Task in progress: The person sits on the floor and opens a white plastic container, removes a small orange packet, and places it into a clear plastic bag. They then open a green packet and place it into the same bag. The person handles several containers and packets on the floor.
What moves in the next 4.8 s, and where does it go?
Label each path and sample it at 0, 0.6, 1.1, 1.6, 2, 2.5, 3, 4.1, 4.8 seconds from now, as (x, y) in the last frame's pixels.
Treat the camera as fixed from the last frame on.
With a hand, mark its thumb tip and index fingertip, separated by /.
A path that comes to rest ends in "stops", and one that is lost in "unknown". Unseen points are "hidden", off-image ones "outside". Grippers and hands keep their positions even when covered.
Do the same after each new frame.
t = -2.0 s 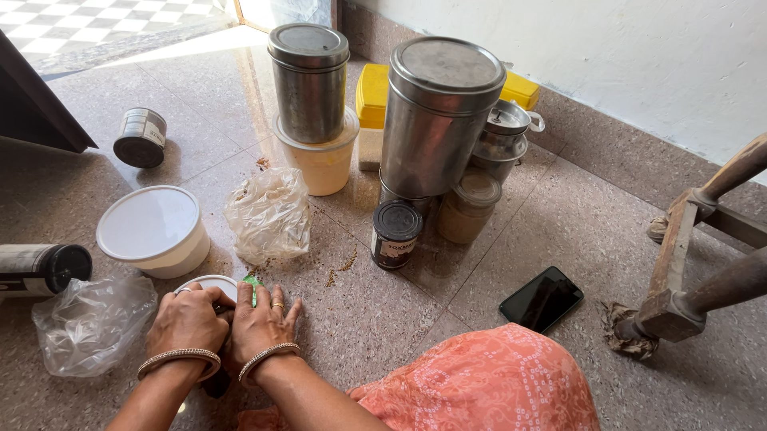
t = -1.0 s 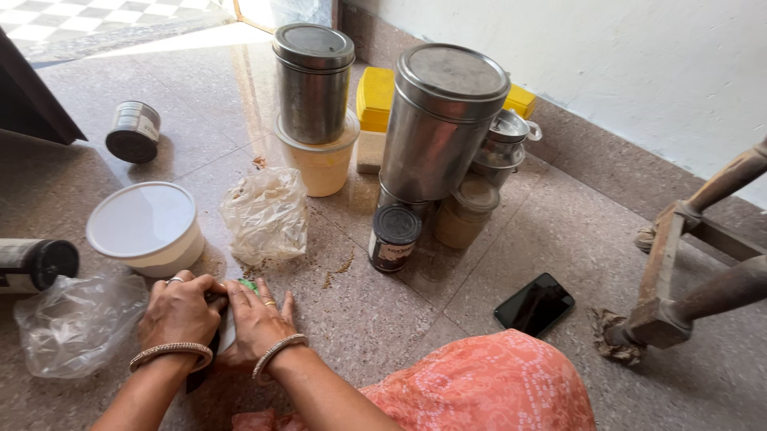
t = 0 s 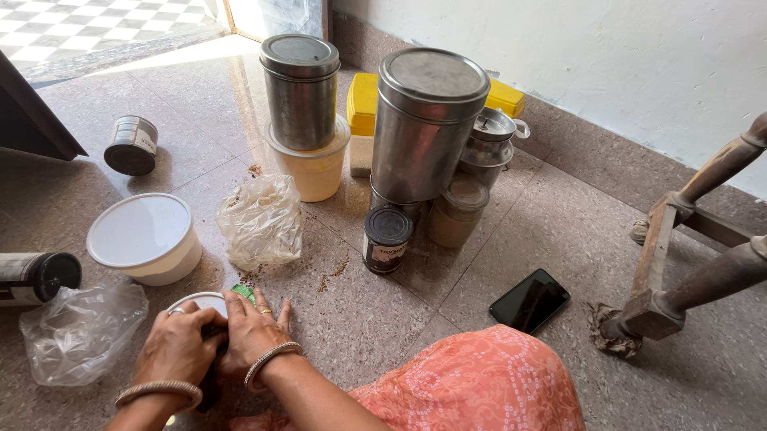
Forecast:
small white plastic container: (204, 335) (216, 335) (219, 336) (207, 330) (213, 335) (222, 350) (216, 346) (201, 336) (205, 348)
small white round lid: (199, 316) (212, 318) (212, 318) (201, 312) (206, 319) (214, 335) (204, 327) (196, 319) (196, 333)
dark olive cloth: (213, 353) (219, 343) (214, 336) (217, 348) (209, 344) (210, 334) (204, 339) (206, 349) (196, 360)
left hand: (223, 340)/(226, 326) (227, 322)/(225, 310) (210, 316)/(218, 301) (222, 329)/(225, 316) (224, 336)/(223, 321) (212, 324)/(212, 315) (213, 336)/(213, 324) (220, 344)/(224, 330) (210, 350)/(215, 334)
right hand: (225, 368)/(232, 289) (230, 353)/(235, 283) (232, 344)/(235, 283) (229, 353)/(238, 285) (217, 374)/(220, 293) (218, 378)/(208, 304) (215, 372)/(217, 294) (220, 370)/(233, 292) (212, 390)/(213, 306)

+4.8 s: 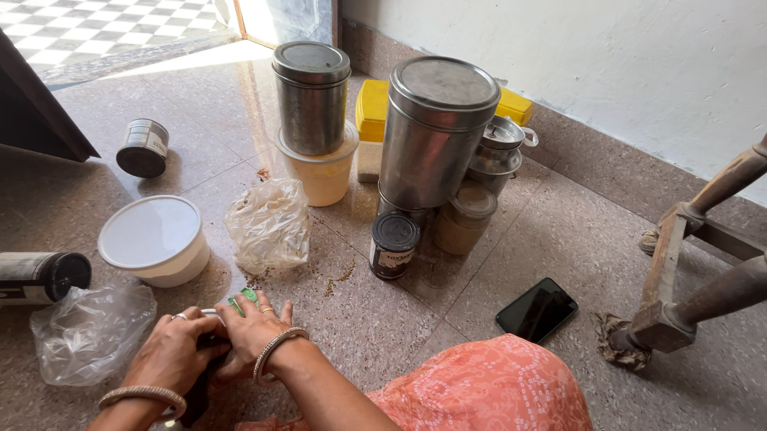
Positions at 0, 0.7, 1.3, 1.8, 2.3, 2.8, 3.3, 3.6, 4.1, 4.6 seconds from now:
small white plastic container: (216, 347) (228, 346) (219, 335) (227, 340) (226, 342) (212, 334) (224, 334) (214, 332) (227, 333) (212, 337)
small white round lid: (207, 333) (219, 329) (213, 319) (218, 322) (215, 325) (201, 320) (213, 318) (203, 318) (216, 322) (204, 323)
dark olive cloth: (206, 359) (221, 351) (222, 340) (219, 334) (214, 348) (219, 348) (220, 333) (212, 348) hidden hidden
left hand: (221, 350)/(225, 334) (236, 349)/(238, 334) (232, 335)/(235, 318) (233, 315)/(230, 308) (224, 330)/(227, 319) (225, 342)/(226, 327) (225, 325)/(226, 311) (227, 344)/(229, 332) (215, 314)/(222, 296) (187, 346)/(188, 338)
right hand: (221, 390)/(224, 307) (232, 387)/(228, 302) (233, 371)/(241, 292) (226, 373)/(241, 291) (224, 371)/(243, 292) (231, 357)/(237, 294) (230, 358)/(244, 290) (228, 363)/(241, 292) (216, 363)/(246, 290) (206, 375)/(237, 286)

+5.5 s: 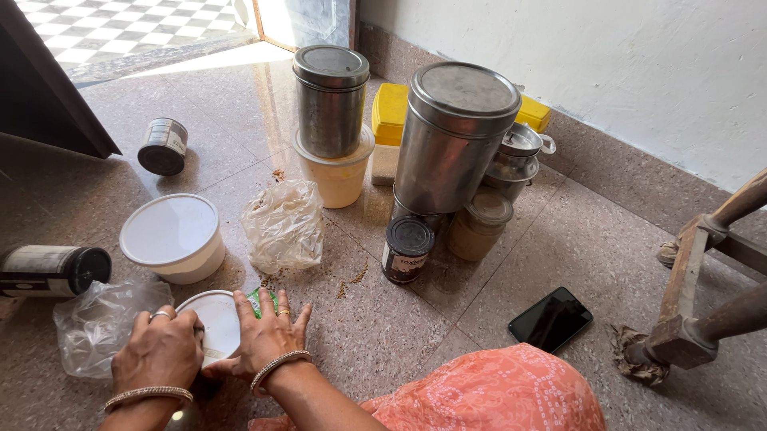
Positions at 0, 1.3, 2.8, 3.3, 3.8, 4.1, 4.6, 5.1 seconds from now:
small white plastic container: (216, 344) (231, 351) (221, 339) (229, 329) (221, 332) (217, 331) (215, 335) (228, 332)
small white round lid: (209, 326) (226, 334) (216, 327) (223, 318) (215, 318) (210, 318) (211, 319) (224, 318)
dark olive cloth: (197, 339) (210, 349) (200, 337) (212, 328) (201, 336) (196, 343) (188, 357) (199, 346)
left hand: (196, 330)/(191, 328) (240, 307)/(227, 294) (206, 307)/(181, 311) (221, 302)/(192, 296) (211, 311)/(179, 308) (208, 325)/(167, 324) (183, 332)/(167, 327) (194, 334)/(165, 334)
right hand: (208, 377)/(241, 290) (214, 379)/(234, 282) (235, 371)/(246, 280) (243, 359)/(251, 275) (234, 358)/(250, 278) (231, 353)/(248, 276) (234, 361)/(240, 270) (246, 322)/(265, 304)

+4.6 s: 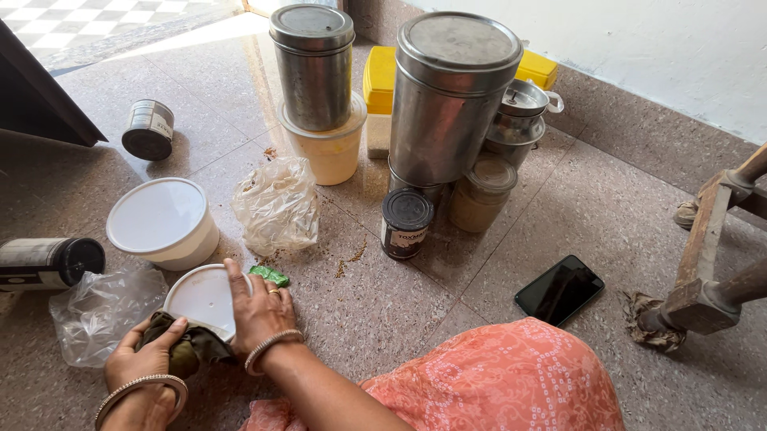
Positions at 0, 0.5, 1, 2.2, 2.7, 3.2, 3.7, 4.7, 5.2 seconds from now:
small white plastic container: (210, 320) (224, 316) (226, 311) (225, 309) (224, 306) (227, 309) (222, 309) (231, 317) (227, 325)
small white round lid: (204, 304) (218, 302) (221, 296) (221, 293) (218, 290) (220, 292) (216, 293) (223, 303) (206, 315)
dark olive cloth: (186, 344) (198, 331) (203, 327) (222, 333) (213, 332) (225, 333) (198, 325) (191, 326) (188, 326)
left hand: (178, 319)/(161, 314) (191, 320)/(161, 321) (204, 314)/(162, 319) (224, 313)/(204, 338) (225, 314)/(179, 341) (225, 323)/(180, 318) (212, 327)/(152, 313) (227, 278)/(243, 260) (192, 287)/(218, 267)
right hand: (233, 345)/(230, 252) (241, 305)/(260, 286) (247, 298)/(277, 270) (243, 302)/(278, 277) (241, 300)/(269, 288) (249, 298)/(251, 274) (233, 299)/(254, 280) (240, 323)/(241, 299) (235, 344)/(229, 299)

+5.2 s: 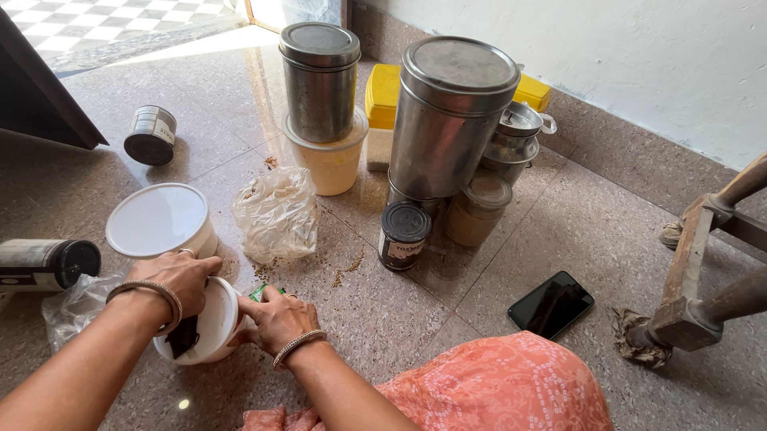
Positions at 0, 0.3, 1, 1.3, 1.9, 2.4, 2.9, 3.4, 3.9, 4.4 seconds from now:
small white plastic container: (222, 329) (224, 329) (233, 299) (252, 282) (250, 283) (243, 283) (246, 280) (246, 280) (246, 272) (235, 261)
small white round lid: (200, 320) (203, 321) (199, 305) (206, 340) (227, 367) stops
dark olive cloth: (182, 329) (180, 329) (153, 315) (169, 336) (93, 376) stops
small orange packet: (221, 305) (221, 305) (221, 305) (221, 305) (230, 259) (231, 265) (219, 233) (218, 225) (232, 189) (275, 214)
clump of spice scraps: hidden hidden hidden hidden hidden hidden (231, 272) (231, 272) (231, 272) (232, 255)
left hand: (190, 291)/(216, 272) (207, 331)/(209, 282) (186, 312)/(183, 272) (171, 343)/(201, 305) (245, 273)/(214, 281) (243, 272)/(226, 268) (240, 248)/(230, 242) (231, 251)/(226, 251) (218, 274)/(209, 265) (206, 266)/(189, 254)
right hand: (229, 348)/(225, 303) (230, 356)/(232, 307) (251, 331)/(253, 289) (279, 310)/(274, 291) (276, 257)/(275, 244) (247, 268)/(244, 241) (253, 238)/(250, 231) (245, 233)/(238, 222) (271, 192)/(269, 190) (301, 215)/(303, 209)

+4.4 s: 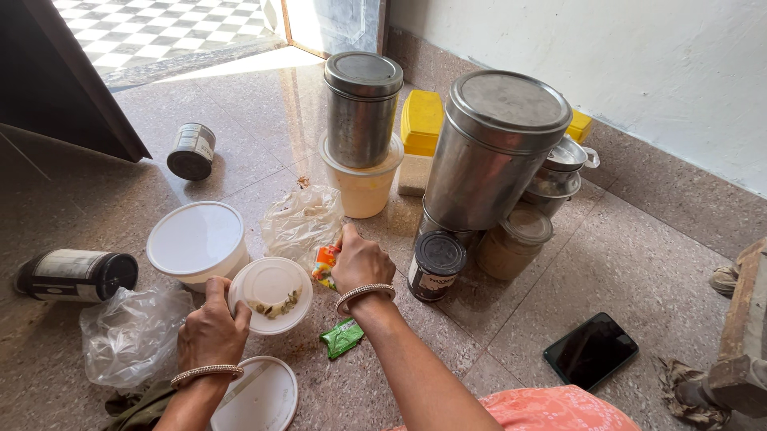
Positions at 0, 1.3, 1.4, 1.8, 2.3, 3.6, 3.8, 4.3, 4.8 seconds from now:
small white plastic container: (271, 296) (254, 289) (258, 297) (258, 264) (247, 284) (250, 290) (274, 257) (288, 265) (273, 266)
clump of spice scraps: (278, 306) (270, 325) (270, 325) (270, 325) (270, 325) (270, 325) (270, 325) (270, 325) (277, 311)
left hand: (242, 301)/(227, 288) (220, 305)/(216, 291) (220, 302)/(221, 296) (158, 296)/(198, 293) (136, 295)/(204, 291) (164, 281)/(239, 275) (230, 283)/(241, 281) (255, 324)/(257, 321) (279, 304)/(279, 302)
right hand: (341, 253)/(343, 247) (289, 299)/(266, 253) (288, 298)/(267, 260) (275, 292)/(288, 246) (261, 313)/(275, 267) (253, 323)/(270, 265) (267, 276)/(299, 240) (298, 256)/(312, 239) (296, 269)/(308, 252)

